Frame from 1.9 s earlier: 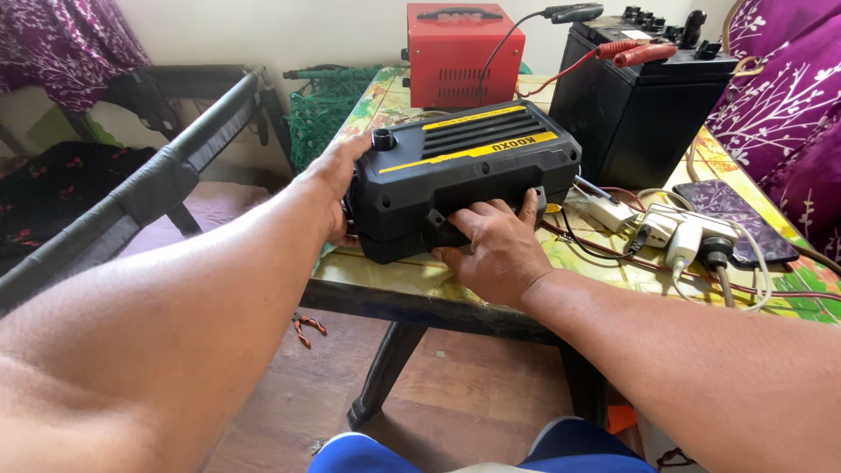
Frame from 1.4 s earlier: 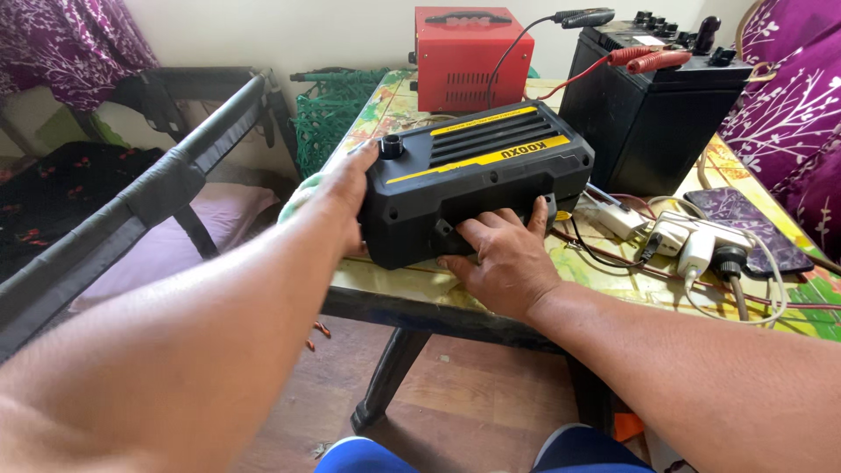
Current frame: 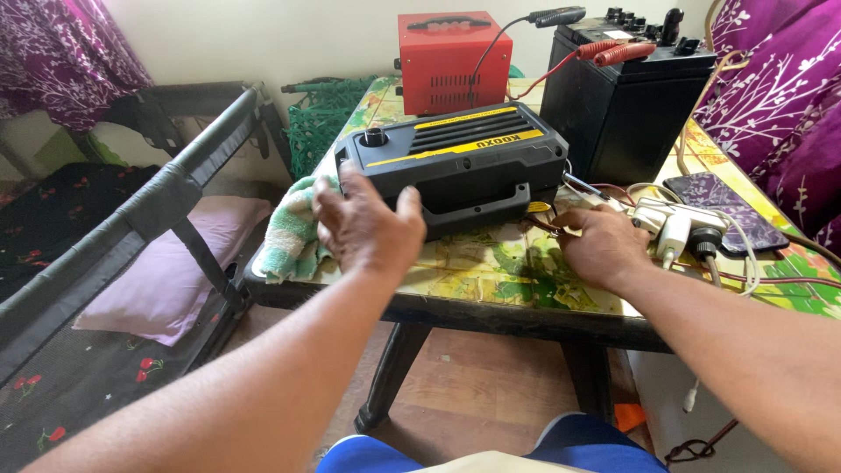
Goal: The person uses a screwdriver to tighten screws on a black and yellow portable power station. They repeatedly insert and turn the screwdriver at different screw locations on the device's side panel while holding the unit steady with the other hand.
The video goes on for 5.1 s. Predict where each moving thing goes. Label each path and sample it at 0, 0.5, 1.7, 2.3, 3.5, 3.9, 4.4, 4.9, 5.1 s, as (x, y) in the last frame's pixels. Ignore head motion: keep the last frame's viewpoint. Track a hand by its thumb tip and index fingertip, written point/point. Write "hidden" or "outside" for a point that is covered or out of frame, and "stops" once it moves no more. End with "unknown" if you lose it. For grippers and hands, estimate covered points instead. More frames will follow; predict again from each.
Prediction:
green and black screwdriver: (582, 184) (582, 184) (578, 178) (567, 190) (578, 180) (470, 154) (437, 188) (376, 155) (371, 154)
small silver screw: hidden hidden (495, 199) (471, 209) (527, 181) (526, 176) (477, 210) (478, 191) (475, 204)
left hand: (412, 191)/(344, 160) (436, 251)/(440, 212) (494, 199)/(486, 203) (469, 206)/(463, 212) (519, 177)/(518, 185) (520, 171)/(514, 172) (479, 205)/(478, 206) (402, 193)/(415, 174) (387, 189)/(396, 156)
right hand: (558, 242)/(550, 225) (560, 251)/(551, 236) (589, 191)/(590, 178) (580, 211)/(577, 201) (578, 249)/(562, 248) (526, 263)/(512, 261) (486, 221)/(477, 208) (476, 192)/(473, 195) (473, 201)/(470, 197)

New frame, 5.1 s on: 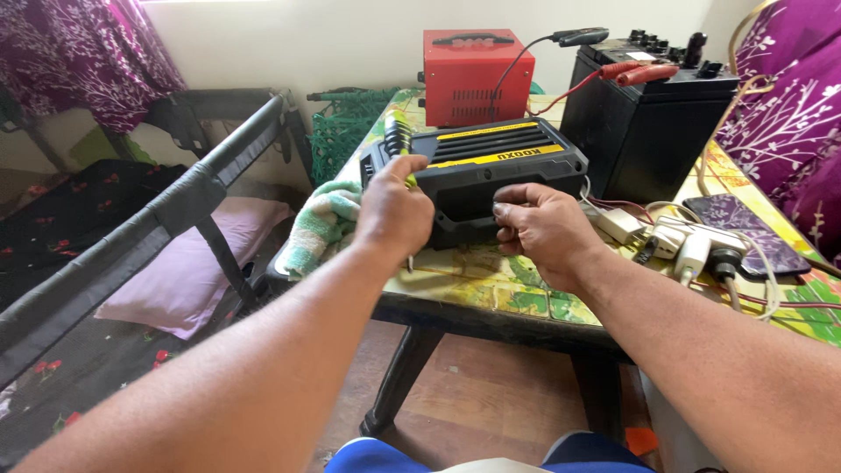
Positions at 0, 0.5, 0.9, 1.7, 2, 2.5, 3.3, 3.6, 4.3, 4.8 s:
small silver screw: (495, 209) hidden hidden (453, 213) (453, 214) (452, 216) (448, 216) (448, 215) (447, 212) hidden
left hand: (412, 190)/(421, 159) (408, 191)/(422, 157) (399, 198)/(418, 169) (395, 199)/(413, 171) stops
right hand: (494, 206)/(491, 202) (465, 204)/(466, 195) (463, 214)/(460, 203) (456, 215)/(450, 209) (455, 212)/(449, 207) (454, 215)/(447, 208) (450, 216)/(444, 209) (450, 213)/(444, 206) (451, 207)/(448, 199) (446, 219)/(439, 210)

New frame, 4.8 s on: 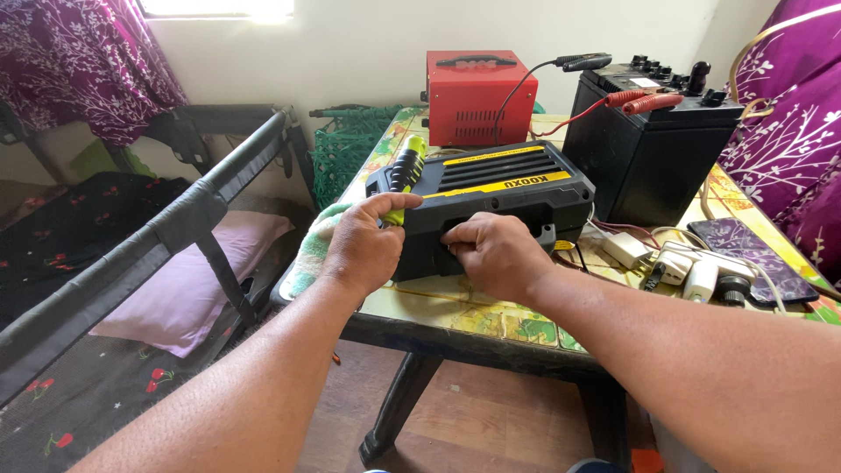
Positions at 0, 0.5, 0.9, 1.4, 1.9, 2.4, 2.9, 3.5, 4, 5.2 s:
green and black screwdriver: (401, 184) (400, 184) (400, 184) (401, 183) (401, 183) (402, 184) (407, 185) (385, 173) (429, 148) (448, 133)
left hand: (399, 233)/(419, 204) (397, 233)/(420, 203) (398, 233)/(420, 203) (397, 234)/(420, 204) (398, 234)/(421, 206) (399, 235)/(422, 206) (402, 234)/(420, 203) (402, 150)/(398, 158) (447, 133)/(436, 120) (469, 129)/(456, 113)
right hand: (453, 249)/(445, 239) (446, 252)/(444, 247) (443, 252)/(444, 240) (446, 250)/(442, 245) (442, 252)/(441, 242) (446, 251)/(447, 244) (450, 255)/(454, 250) (481, 237)/(472, 232) (458, 265)/(453, 247) (454, 247)/(441, 239)

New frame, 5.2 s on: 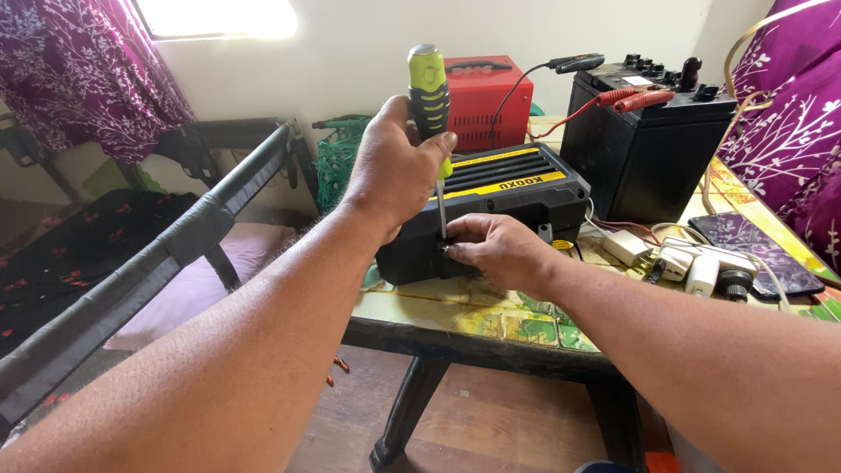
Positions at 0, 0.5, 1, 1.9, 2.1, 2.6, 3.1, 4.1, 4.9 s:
left hand: (454, 135)/(441, 120) (462, 150)/(450, 135) (450, 155)/(444, 143) (457, 161)/(454, 139) (459, 156)/(448, 142) (455, 158)/(443, 143) (457, 167)/(439, 149) (463, 167)/(445, 148) (449, 163)/(432, 144)

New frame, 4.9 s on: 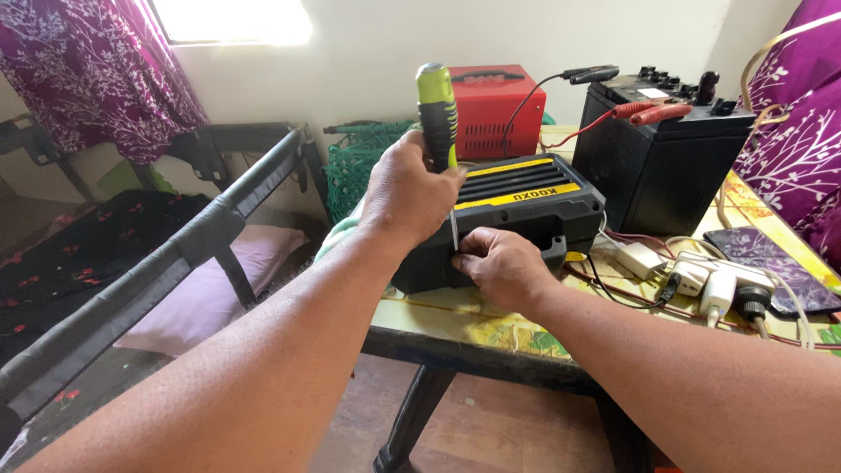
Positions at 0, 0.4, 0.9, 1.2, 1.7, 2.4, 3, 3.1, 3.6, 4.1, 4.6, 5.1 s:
green and black screwdriver: (443, 150) (445, 147) (437, 151) (447, 152) (448, 149) (466, 145) (451, 142) (449, 143) (445, 147) (395, 150) (427, 152) (431, 149)
left hand: (464, 171)/(447, 151) (468, 174)/(451, 144) (474, 167)/(453, 150) (471, 176)/(449, 142) (467, 175)/(457, 159) (481, 171)/(464, 161) (474, 167)/(443, 157) (472, 167)/(439, 162) (464, 166)/(453, 150) (427, 158)/(416, 152) (453, 167)/(443, 147) (458, 167)/(449, 146)

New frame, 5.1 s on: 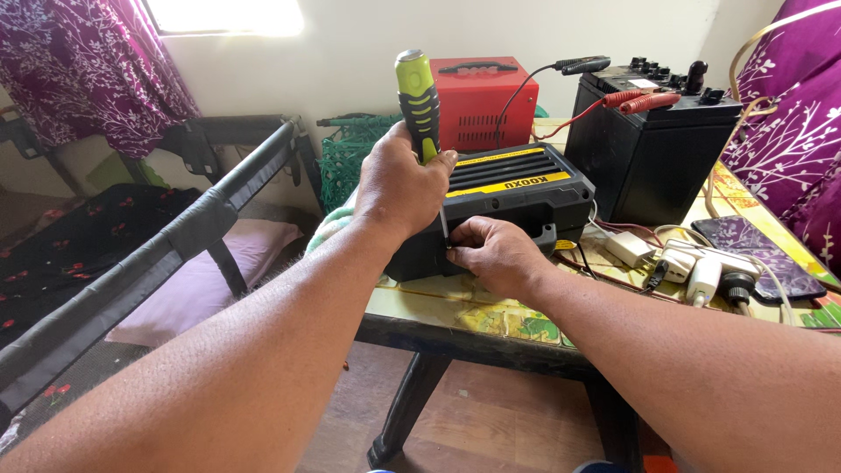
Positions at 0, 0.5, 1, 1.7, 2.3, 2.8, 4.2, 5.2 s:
green and black screwdriver: (424, 137) (428, 136) (445, 133) (428, 139) (428, 141) (440, 139) (437, 136) (451, 129)
left hand: (452, 155)/(443, 134) (456, 154)/(445, 132) (463, 153)/(453, 135) (464, 157)/(448, 134) (466, 158)/(452, 139) (471, 165)/(452, 151) stops

